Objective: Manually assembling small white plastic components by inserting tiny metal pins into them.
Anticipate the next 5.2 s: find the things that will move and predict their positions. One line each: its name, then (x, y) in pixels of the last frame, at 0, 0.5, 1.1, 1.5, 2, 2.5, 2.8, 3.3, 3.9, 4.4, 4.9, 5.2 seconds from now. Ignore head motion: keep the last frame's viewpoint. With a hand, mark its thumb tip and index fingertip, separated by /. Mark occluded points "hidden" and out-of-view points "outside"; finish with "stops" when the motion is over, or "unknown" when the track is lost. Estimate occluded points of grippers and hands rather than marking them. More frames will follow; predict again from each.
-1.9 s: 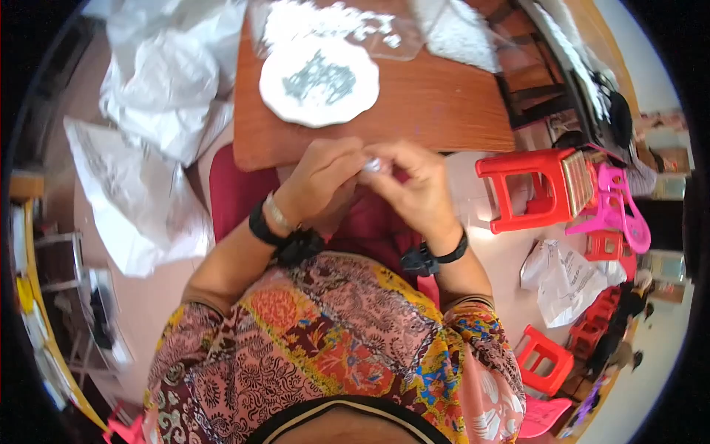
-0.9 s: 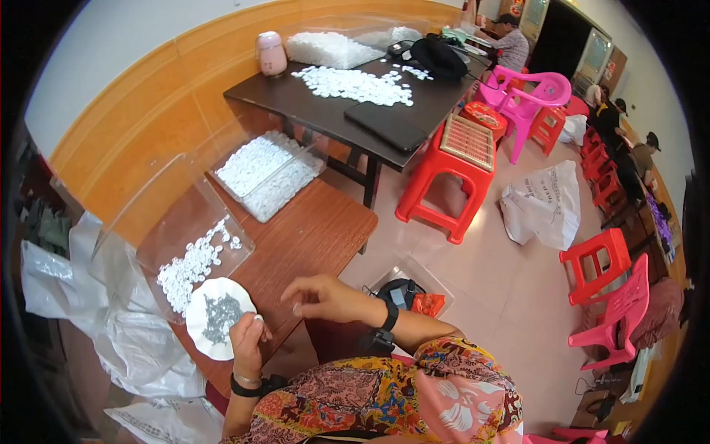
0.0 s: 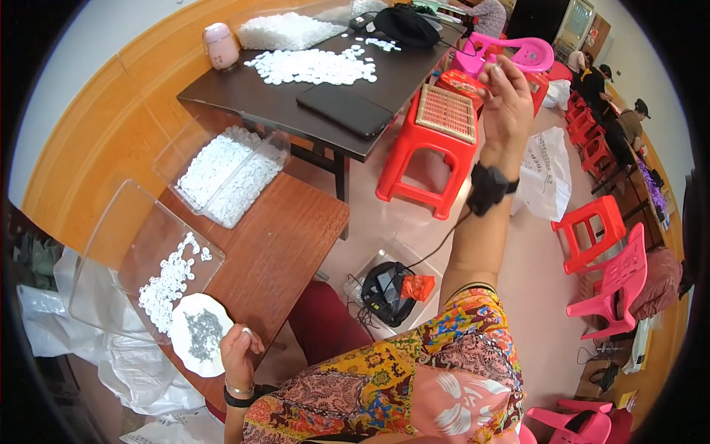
white plastic cord-lock shell: (246, 331) (254, 331) (253, 340) (236, 345) (236, 322) (235, 333) (244, 333) (252, 339) (257, 327) (268, 304) (270, 286) (271, 286)
white plastic cord-lock plunger: hidden hidden hidden hidden hidden hidden hidden hidden (248, 329) (239, 310) (255, 268) (251, 270)
tiny metal spring pin: (489, 67) (403, 199) (362, 230) (275, 278) (229, 317) hidden hidden hidden hidden hidden hidden hidden
left hand: (244, 332)/(252, 344) (252, 334)/(260, 346) (249, 343)/(258, 355) (230, 350)/(243, 360) (233, 331)/(237, 331) (233, 342)/(239, 335) (241, 341)/(250, 338) (249, 343)/(261, 348) (243, 332)/(258, 340) (236, 310)/(250, 321) (251, 274)/(251, 280) (244, 275)/(241, 278)
right hand: (495, 72)/(494, 60) (406, 199)/(404, 187) (364, 235)/(357, 225) (277, 281)/(274, 276) (232, 313)/(228, 310) (233, 323)/(231, 325) (244, 324)/(240, 324) (259, 332)/(262, 331) (260, 320)/(266, 326) (266, 296)/(272, 305) (272, 280)/(279, 290) (272, 279)/(279, 290)

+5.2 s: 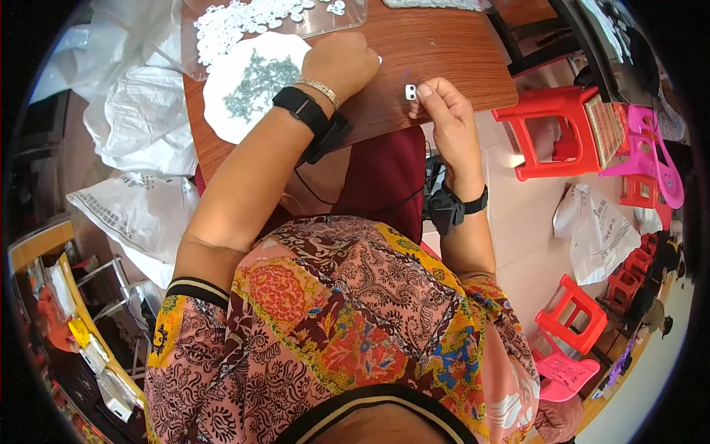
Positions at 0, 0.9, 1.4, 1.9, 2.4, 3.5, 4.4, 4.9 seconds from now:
white plastic cord-lock shell: (410, 92) (373, 61) (373, 61) (373, 61) (373, 61) (376, 54) (377, 86) (364, 99)
white plastic cord-lock plunger: (379, 60) (371, 115) (368, 120) (364, 126) (360, 132) (336, 125) (347, 104) (351, 111)
tiny metal spring pin: hidden hidden hidden hidden (365, 131) (342, 119) (353, 98) (356, 105)
left hand: (368, 58)/(356, 59) (375, 121)/(368, 133) (365, 132)/(354, 138) (357, 131)/(352, 138) (360, 134)/(353, 142) (335, 126)/(331, 146) (343, 105)/(341, 127) (350, 113)/(347, 133)
right hand: (422, 87)/(416, 103) (386, 114)/(390, 123) (372, 125)/(378, 129) (366, 121)/(369, 129) (369, 127)/(374, 129) (388, 57)/(398, 54) (390, 83)/(377, 77) (379, 100)/(373, 86)

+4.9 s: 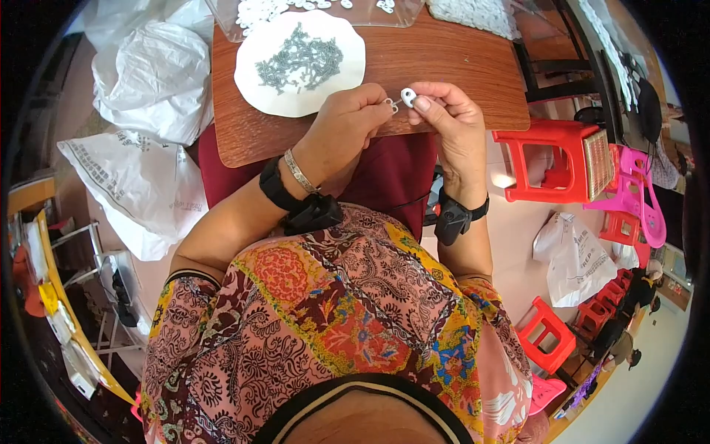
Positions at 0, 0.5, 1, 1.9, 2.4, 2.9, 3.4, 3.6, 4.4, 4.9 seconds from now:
white plastic cord-lock shell: (408, 97) (414, 101) (411, 109) (424, 98) (417, 102) (409, 105) (402, 100) (402, 99) (390, 113) (389, 116)
white plastic cord-lock plunger: (390, 105) (396, 106) (403, 97) (404, 108) (402, 111) (400, 109) (394, 103) (394, 101) hidden hidden
left hand: (390, 107)/(382, 125) (394, 109)/(386, 125) (397, 95)/(402, 112) (400, 110)/(396, 125) (398, 114)/(393, 130) (399, 111)/(392, 128) (392, 106)/(389, 120) (395, 104)/(392, 123) (377, 103)/(384, 119) (377, 107)/(383, 127)
right hand: (418, 101)/(415, 86) (421, 111)/(420, 90) (418, 122)/(415, 101) (431, 102)/(431, 93) (424, 110)/(425, 100) (415, 113)/(413, 99) (408, 111)/(407, 95) (408, 112)/(405, 94) (390, 124)/(389, 99) (389, 124)/(388, 101)

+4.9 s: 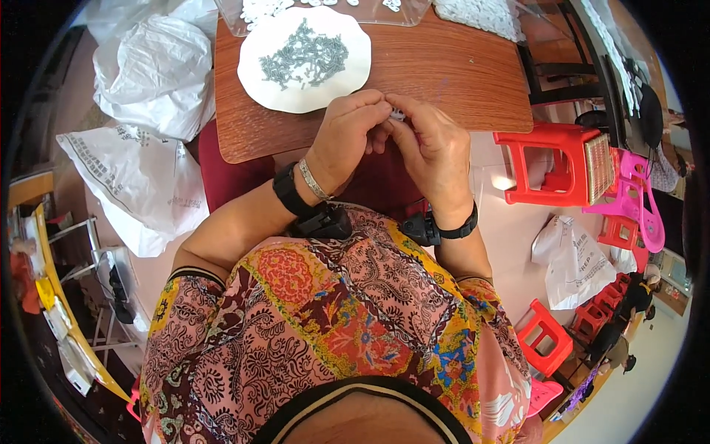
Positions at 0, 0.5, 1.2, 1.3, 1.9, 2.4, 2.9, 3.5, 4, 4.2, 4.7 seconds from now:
white plastic cord-lock plunger: hidden hidden hidden hidden hidden hidden hidden hidden hidden (405, 2) (338, 109)
left hand: (383, 105)/(388, 126) (371, 104)/(378, 125) (382, 107)/(388, 128) (383, 109)/(388, 130) (388, 106)/(394, 123) (384, 113)/(385, 132) (329, 89)/(338, 109) (278, 94)/(292, 112) (245, 93)/(260, 108) (267, 94)/(281, 108) (332, 110)/(339, 127)
right hand: (394, 122)/(394, 100) (381, 120)/(379, 102) (389, 126)/(395, 108) (388, 126)/(396, 108) (396, 128)/(402, 104) (394, 135)/(396, 114) outside (403, 4)/(404, 7) (408, 5)/(411, 7) (405, 8)/(404, 6) (346, 115)/(345, 107)

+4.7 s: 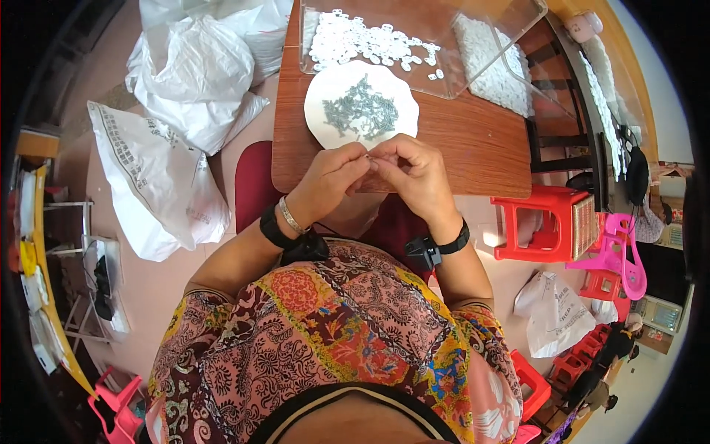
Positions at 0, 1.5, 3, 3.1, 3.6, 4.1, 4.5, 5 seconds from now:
white plastic cord-lock plunger: (369, 159) (341, 133) (389, 143) (388, 144) (376, 146) (360, 138) (368, 142) (370, 132)
tiny metal spring pin: hidden (379, 109) (394, 138) (393, 140) (381, 143) (379, 138) (377, 134) (374, 129)
white plastic cord-lock shell: (432, 77) (432, 77) (432, 77) (432, 77) (432, 77) (425, 73) (421, 70) (382, 150)
left hand: (365, 159)/(367, 174) (341, 137)/(346, 153) (390, 145)/(385, 158) (389, 146)/(384, 158) (375, 148)/(373, 160) (359, 141)/(360, 157) (364, 144)/(367, 160) (365, 134)/(374, 149)
right hand: (375, 165)/(374, 158) (385, 103)/(384, 105) (401, 136)/(398, 142) (399, 137)/(398, 143) (390, 141)/(389, 145) (415, 69)/(421, 68) (421, 73)/(421, 66) (387, 158)/(381, 141)

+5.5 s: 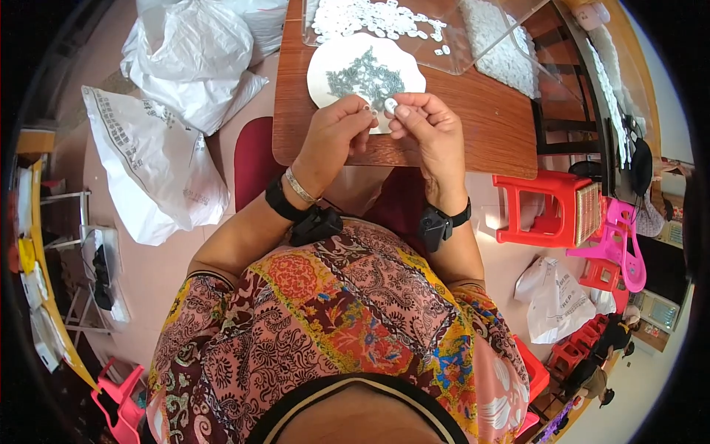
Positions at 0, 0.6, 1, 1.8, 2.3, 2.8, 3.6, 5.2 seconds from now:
white plastic cord-lock shell: (390, 105) (391, 109) (389, 110) (381, 115) (376, 125) (373, 126) (383, 125) (381, 128)
right hand: (399, 109)/(395, 99) (402, 114)/(398, 103) (400, 115)/(397, 105) (385, 131)/(387, 111) (377, 136)/(378, 110) (373, 131)/(371, 114) (381, 134)/(388, 117) (382, 139)/(386, 118)

